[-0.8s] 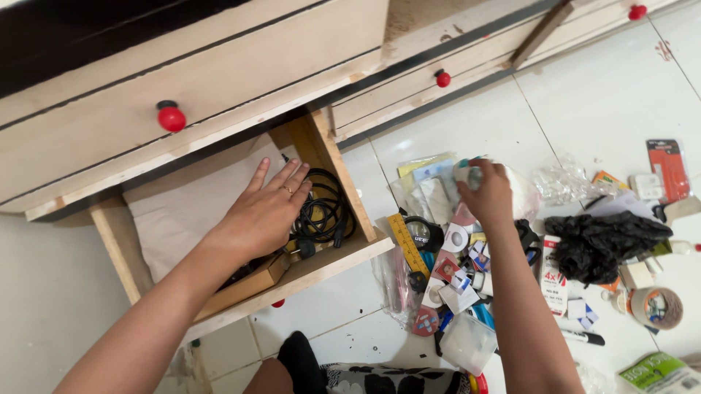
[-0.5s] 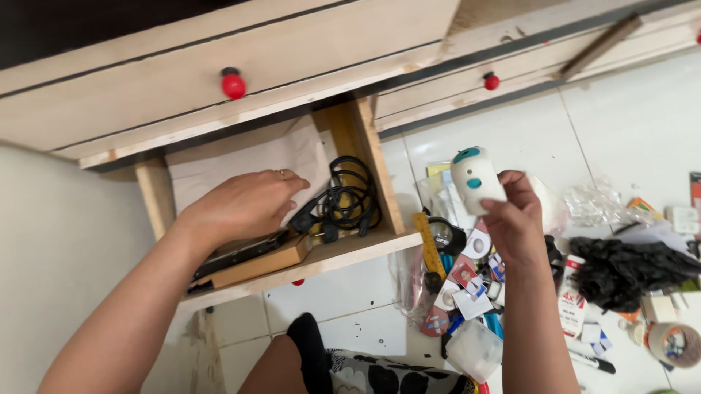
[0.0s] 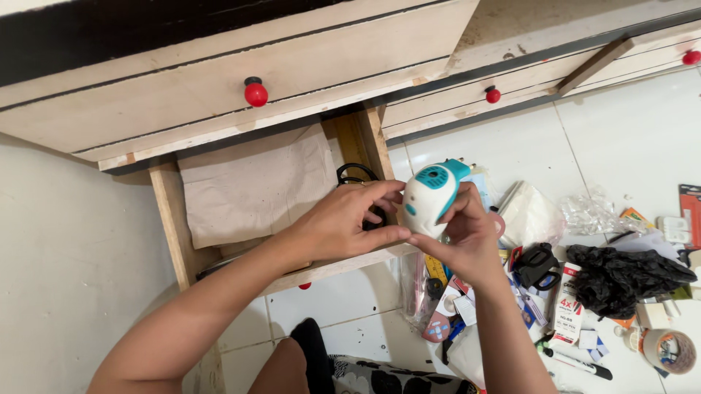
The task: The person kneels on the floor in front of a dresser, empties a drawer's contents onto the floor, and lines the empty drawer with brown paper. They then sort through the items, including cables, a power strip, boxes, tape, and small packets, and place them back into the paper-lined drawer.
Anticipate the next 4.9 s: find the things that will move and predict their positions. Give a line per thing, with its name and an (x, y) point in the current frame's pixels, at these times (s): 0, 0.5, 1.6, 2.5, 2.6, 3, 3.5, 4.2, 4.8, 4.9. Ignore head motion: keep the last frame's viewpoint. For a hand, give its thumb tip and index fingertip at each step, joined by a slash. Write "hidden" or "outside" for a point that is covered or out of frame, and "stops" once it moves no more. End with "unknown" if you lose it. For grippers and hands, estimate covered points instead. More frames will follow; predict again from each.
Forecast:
white and teal plug-in device: (432, 197) (413, 199) (345, 136) (335, 130) (334, 129) stops
black plastic holder: (536, 265) (536, 265) (536, 265) (536, 265) (536, 265) (536, 265) (565, 263) (365, 202) (350, 199) (352, 184)
left hand: (407, 240)/(407, 191) (401, 238)/(395, 181) (369, 145)/(331, 123) (343, 134)/(334, 114) (331, 129)/(329, 120) (358, 178)/(364, 140) (447, 227)/(451, 195) (352, 212)/(364, 171) (309, 167)/(322, 151) (328, 167)/(327, 155)
right hand: (413, 240)/(445, 220) (396, 240)/(422, 227) (426, 273)/(432, 251) (424, 273)/(431, 251) (423, 273)/(433, 251) (480, 255)/(516, 241) (592, 289)/(585, 260) (385, 177)/(382, 170) (358, 219)/(366, 186) (356, 206)/(375, 177)

